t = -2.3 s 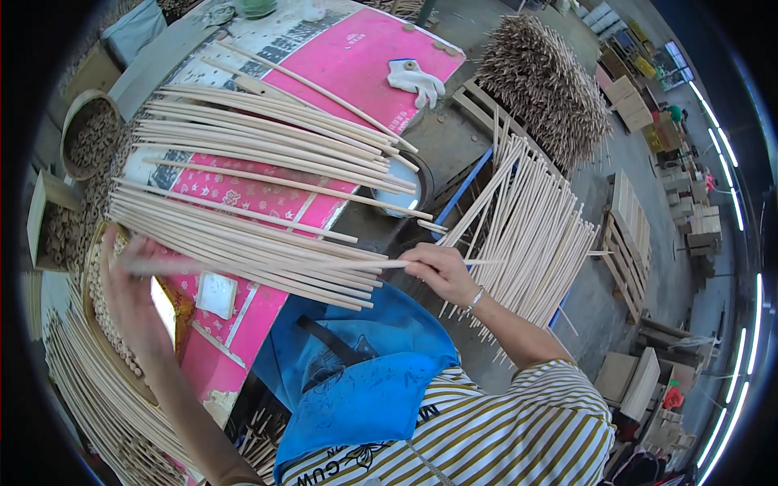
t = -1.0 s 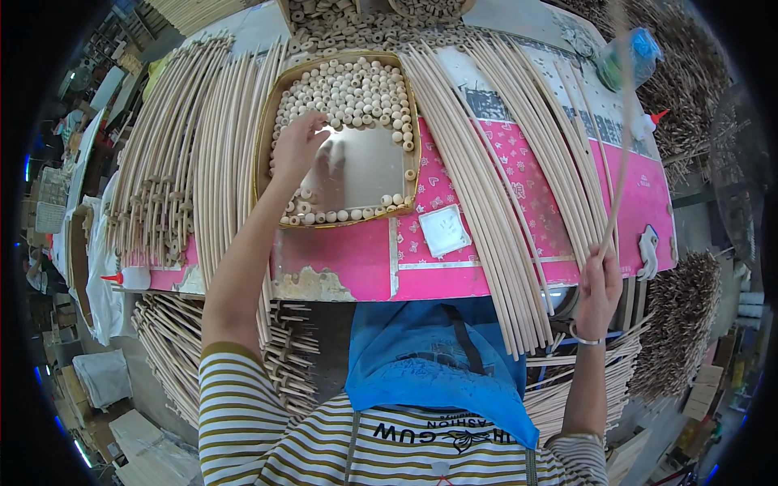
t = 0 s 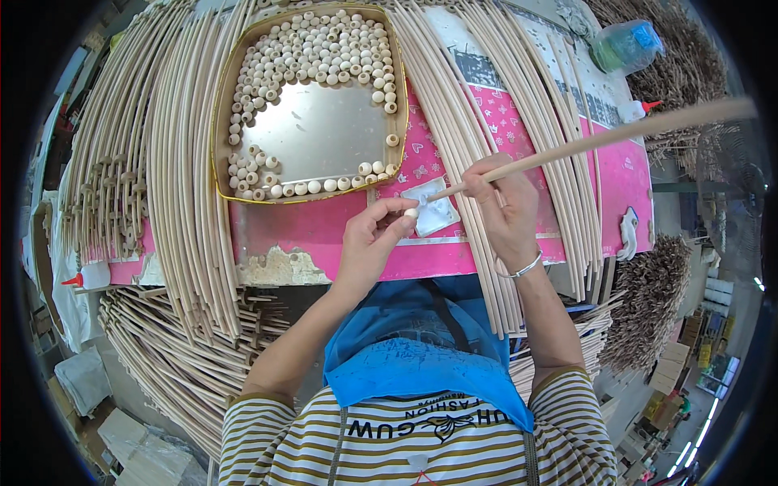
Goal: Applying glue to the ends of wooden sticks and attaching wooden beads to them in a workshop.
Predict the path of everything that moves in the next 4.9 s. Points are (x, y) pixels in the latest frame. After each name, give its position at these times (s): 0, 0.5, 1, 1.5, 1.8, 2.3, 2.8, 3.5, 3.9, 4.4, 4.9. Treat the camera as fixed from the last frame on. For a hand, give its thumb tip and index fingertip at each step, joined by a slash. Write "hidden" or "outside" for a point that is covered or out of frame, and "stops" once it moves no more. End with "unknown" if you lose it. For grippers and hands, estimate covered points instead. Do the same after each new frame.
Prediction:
long wooden stick: (590, 142) (601, 204) (597, 223) (589, 240) (576, 274) (510, 266) (616, 308) hidden hidden hidden hidden
round wooden bead: (411, 214) (416, 212) (420, 222) (413, 224) (417, 202) (378, 152) (669, 250) hidden hidden hidden hidden
long wooden stick: hidden hidden hidden hidden hidden hidden (505, 172) (505, 172) (541, 125) (598, 152) (586, 136)
round wooden bead: hidden hidden hidden hidden hidden hidden hidden hidden (255, 105) (314, 105) (411, 213)
left hand: (408, 218)/(414, 206) (406, 210)/(414, 198) (411, 217)/(420, 210) (411, 220)/(418, 211) (425, 210)/(423, 186) (379, 157)/(379, 130) (562, 224)/(557, 177) (458, 267)/(468, 248) (263, 110)/(266, 94) (315, 117)/(319, 104) (411, 219)/(414, 205)
right hand: (468, 178)/(469, 176) (532, 198)/(520, 196) (526, 216)/(513, 212) (521, 233)/(507, 227) (519, 245)/(506, 231) (545, 302)/(557, 289) (561, 350)/(558, 343) (529, 240)/(535, 236) (552, 232)/(549, 225) (472, 182)/(473, 180) (461, 190)/(461, 187)

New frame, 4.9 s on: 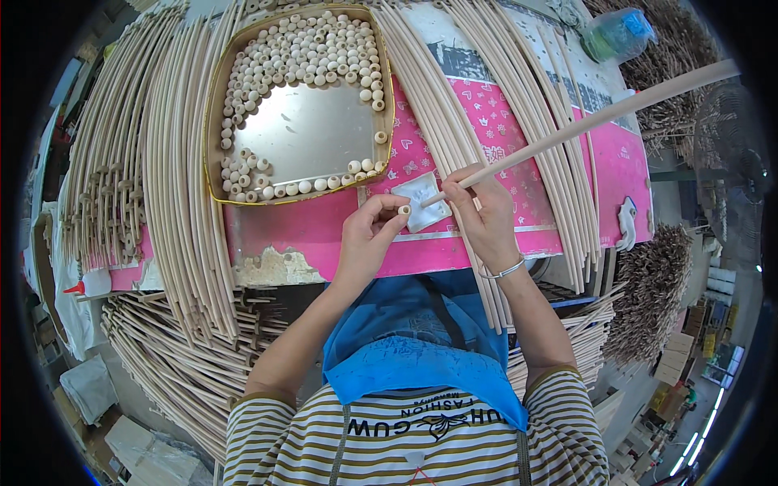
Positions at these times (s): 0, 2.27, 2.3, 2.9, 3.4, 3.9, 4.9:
long wooden stick: (577, 126) (411, 194) (414, 194) (599, 322) (580, 333) hidden hidden
round wooden bead: (404, 210) (268, 144) (275, 136) (667, 255) hidden hidden hidden
long wooden stick: hidden hidden hidden hidden hidden (474, 142) (589, 116)
round wooden bead: hidden hidden hidden hidden hidden (295, 135) (393, 216)
left hand: (404, 216)/(406, 202) (252, 144)/(271, 137) (256, 138)/(277, 133) (243, 97)/(242, 81) (269, 92)/(260, 69) (292, 138)/(289, 130) (387, 217)/(397, 209)
right hand: (451, 185)/(451, 183) (537, 258)/(534, 244) (537, 261)/(534, 247) (563, 352)/(561, 346) (581, 338)/(587, 333) (515, 249)/(520, 242) (452, 164)/(454, 164)

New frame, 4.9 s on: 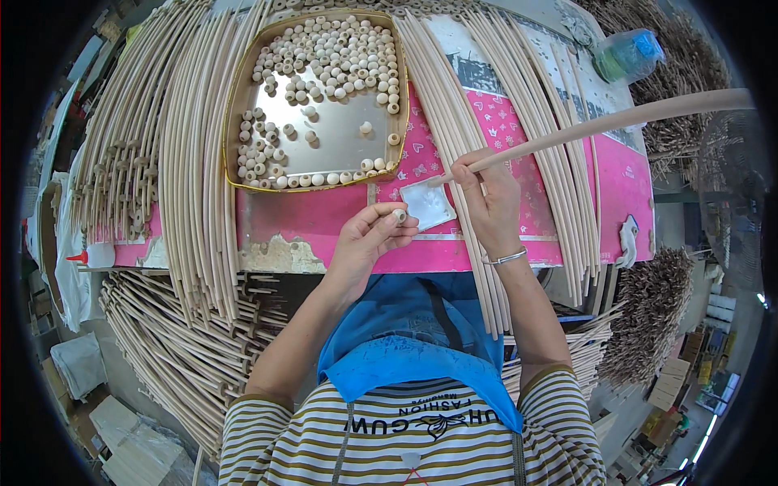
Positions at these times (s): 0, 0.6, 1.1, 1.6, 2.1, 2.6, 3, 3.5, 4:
long wooden stick: (590, 126) (594, 181) (589, 223) (584, 233) (523, 260) (500, 273) (579, 355) hidden hidden
round wooden bead: (399, 215) (408, 207) (416, 214) (412, 220) (391, 187) (363, 116) (644, 305) hidden hidden
left hand: (393, 215)/(404, 208) (404, 207)/(411, 200) (408, 210)/(418, 206) (406, 214)/(415, 205) (410, 191)/(409, 167) (333, 94)/(353, 95) (481, 172)/(490, 154) (333, 124)/(339, 107) (365, 132)/(362, 119)
right hand: (459, 167)/(460, 168) (514, 179)/(505, 179) (516, 211)/(502, 208) (514, 226)/(502, 224) (510, 282)/(513, 263) (525, 315)/(530, 307) (549, 374)/(546, 371) (559, 287)/(561, 281) (542, 274)/(537, 276)

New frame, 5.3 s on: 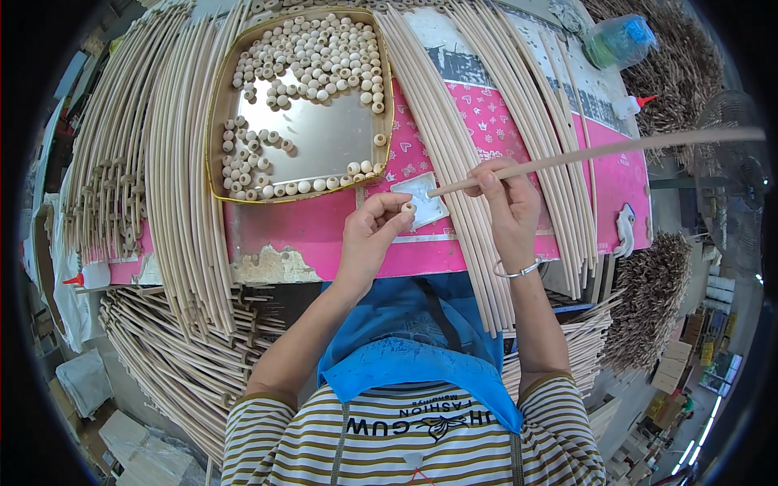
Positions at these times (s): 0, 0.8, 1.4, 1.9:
long wooden stick: (592, 152) (587, 219) (553, 261) (483, 237)
round wooden bead: (407, 209) (414, 216) (411, 190) (350, 148)
left hand: (408, 213)/(411, 201) (414, 220)/(416, 212) (419, 199)/(418, 172) (364, 156)/(368, 132)
right hand: (483, 172)/(476, 173) (485, 210)/(476, 207) (488, 221)/(474, 213) (550, 296)/(560, 284)

